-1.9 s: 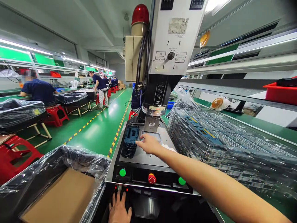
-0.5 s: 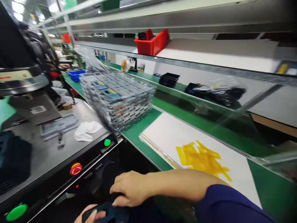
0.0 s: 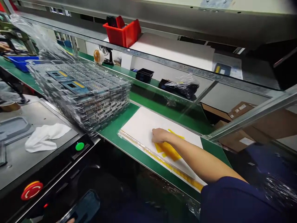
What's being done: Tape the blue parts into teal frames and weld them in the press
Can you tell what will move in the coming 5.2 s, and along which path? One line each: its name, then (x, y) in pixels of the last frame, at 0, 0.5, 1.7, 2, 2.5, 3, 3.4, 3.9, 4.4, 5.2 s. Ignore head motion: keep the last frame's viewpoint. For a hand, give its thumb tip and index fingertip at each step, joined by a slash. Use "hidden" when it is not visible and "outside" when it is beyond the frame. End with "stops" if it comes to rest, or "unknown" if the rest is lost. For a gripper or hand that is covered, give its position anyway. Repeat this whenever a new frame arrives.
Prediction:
teal plastic frame: outside (72, 219) (55, 209) (54, 215) outside (59, 212) (46, 216) (46, 214) (46, 215) (44, 216)
yellow tape strip: hidden (144, 137) (61, 188) (56, 196) (55, 202) (53, 202) (50, 206) (49, 208) (43, 221) (49, 218)
right hand: (156, 141)/(155, 137) (143, 132)/(140, 131) (69, 176)/(73, 170) (66, 182)/(70, 176) (68, 187)/(71, 182) (71, 189)/(72, 188) (72, 190)/(65, 195) (71, 190)/(67, 195) (68, 197)/(64, 203) (69, 201)/(60, 199)

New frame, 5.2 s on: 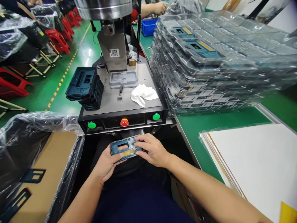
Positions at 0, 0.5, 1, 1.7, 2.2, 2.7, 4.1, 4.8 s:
teal plastic frame: (126, 149) (129, 149) (128, 89) (126, 77) (122, 78) (125, 77) stops
yellow tape strip: (127, 152) (126, 153) (121, 92) (120, 79) (117, 79) (117, 77) hidden hidden
left hand: (125, 152)/(122, 144) (117, 147)/(120, 142) (112, 151)/(107, 142) (113, 151)/(110, 140) (113, 150)/(110, 139) unknown
right hand: (137, 153)/(134, 146) (139, 158)/(134, 140) (132, 97)/(132, 84) (128, 81)/(127, 74) (122, 81)/(124, 79) (148, 118)/(148, 123) (155, 117)/(155, 124) (151, 117)/(150, 119)

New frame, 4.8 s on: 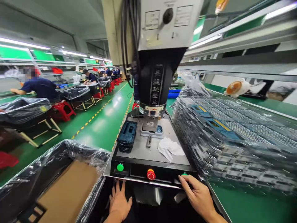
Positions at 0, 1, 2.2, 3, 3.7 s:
teal plastic frame: (153, 129) (151, 127) (150, 202) outside (158, 218)
yellow tape strip: hidden (149, 130) hidden (156, 216) (154, 207)
left hand: (127, 198)/(124, 180) (129, 195)/(124, 179) (129, 195)/(127, 188) (151, 208)/(148, 212) (145, 197)/(143, 197)
right hand: (180, 178)/(179, 180) (152, 130)/(154, 130) (161, 203)/(165, 211) (161, 216)/(159, 216) (163, 195)/(160, 197)

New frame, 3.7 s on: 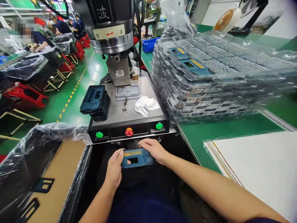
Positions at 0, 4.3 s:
teal plastic frame: (136, 159) (219, 63)
yellow tape strip: (133, 153) (222, 60)
left hand: (123, 149)/(125, 149) (117, 154)/(114, 151)
right hand: (140, 143)/(138, 145) (237, 146)/(237, 146)

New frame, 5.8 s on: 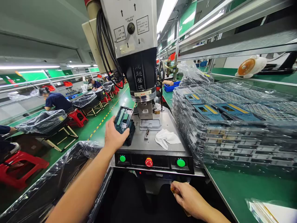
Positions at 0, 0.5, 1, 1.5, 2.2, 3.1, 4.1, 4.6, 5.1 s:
teal plastic frame: (123, 120) (150, 202) (160, 212) (159, 208) (160, 208) (152, 191) (151, 126) (150, 123) (149, 123)
yellow tape strip: (174, 190) (169, 183) (155, 187) (153, 192) (153, 195) (145, 194) (147, 128) (147, 125) (147, 125)
left hand: (128, 129)/(115, 116) (152, 197)/(151, 197) (155, 194)/(160, 194) (153, 193)/(161, 192) (152, 194)/(159, 192) (155, 210)/(154, 192) (133, 182)/(127, 173) stops
right hand: (178, 194)/(175, 195) (169, 184)/(171, 190) (165, 211)/(157, 200) (157, 213)/(155, 210) (156, 218)/(152, 201) (162, 206)/(158, 182) (156, 130)/(155, 122) (154, 127)/(153, 123) (152, 125)/(151, 121)

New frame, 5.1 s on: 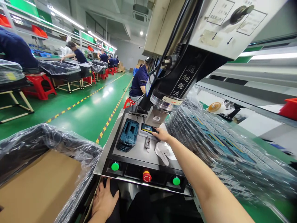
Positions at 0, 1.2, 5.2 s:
left hand: (114, 190)/(108, 178) (109, 198)/(104, 184) (124, 193)/(116, 174)
right hand: (152, 132)/(151, 127) (167, 172)/(166, 178) unknown

